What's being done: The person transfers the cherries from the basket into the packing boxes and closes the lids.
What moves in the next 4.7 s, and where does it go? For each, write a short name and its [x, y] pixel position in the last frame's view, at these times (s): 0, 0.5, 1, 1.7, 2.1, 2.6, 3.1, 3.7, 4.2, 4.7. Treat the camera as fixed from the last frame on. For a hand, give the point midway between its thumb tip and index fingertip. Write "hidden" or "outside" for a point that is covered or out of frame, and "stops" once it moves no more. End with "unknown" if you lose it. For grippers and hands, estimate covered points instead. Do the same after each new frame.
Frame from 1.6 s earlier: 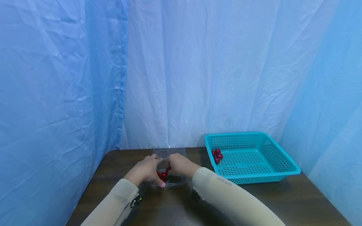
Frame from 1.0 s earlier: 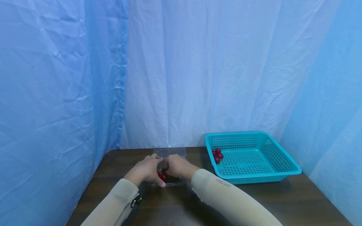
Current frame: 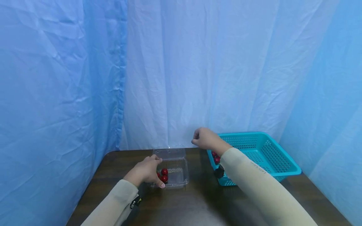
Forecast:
red cherry: [218, 152] [218, 152] [218, 152] [218, 153] hidden hidden hidden hidden hidden [188, 151]
right hand: [191, 143] [209, 138] [219, 143] [214, 150] [214, 152] [214, 154] [215, 152] [219, 143] [206, 142] [187, 152]

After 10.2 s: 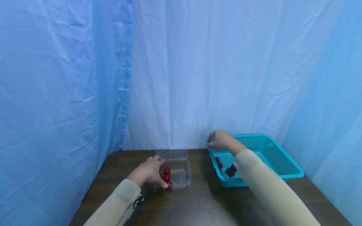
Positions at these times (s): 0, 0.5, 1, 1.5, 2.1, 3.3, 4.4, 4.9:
red cherry: [205, 152] [187, 151] [172, 165] [165, 170] stops
right hand: [205, 145] [184, 152] [171, 168] [167, 173] [169, 166] [216, 142] [213, 158] [213, 159]

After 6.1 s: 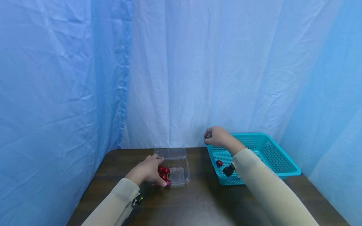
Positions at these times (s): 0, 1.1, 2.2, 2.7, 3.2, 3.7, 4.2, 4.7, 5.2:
red cherry: [206, 138] [171, 172] [171, 178] stops
red cherry: [219, 163] [219, 163] [219, 163] [219, 163] [219, 163] [219, 163] [220, 163] [221, 163] [218, 151]
right hand: [202, 140] [169, 174] [180, 158] [202, 145] [213, 155] [214, 157] [213, 163] [214, 163] [215, 150]

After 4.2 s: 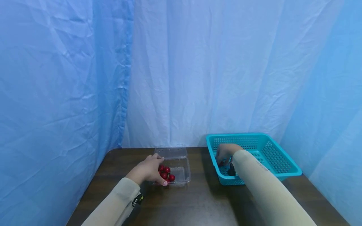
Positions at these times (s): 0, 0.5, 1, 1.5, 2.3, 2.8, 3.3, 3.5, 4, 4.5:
red cherry: [221, 163] [221, 163] [218, 151] [205, 155] [176, 164] [173, 169] stops
left hand: [165, 170] [165, 170] [165, 170] [165, 170] [165, 170] [165, 170] [165, 170] [164, 169] [155, 155] [151, 159]
right hand: [213, 162] [214, 163] [215, 150] [200, 146] [175, 167] [169, 173] [169, 172] [170, 165] [182, 153] [183, 155]

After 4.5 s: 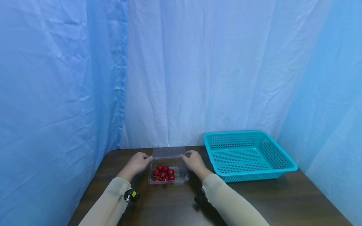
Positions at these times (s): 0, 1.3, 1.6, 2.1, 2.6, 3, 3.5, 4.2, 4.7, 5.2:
left hand: [150, 159] [152, 159] [152, 155] [149, 149] [148, 151] [148, 154] [151, 161] [150, 162] stops

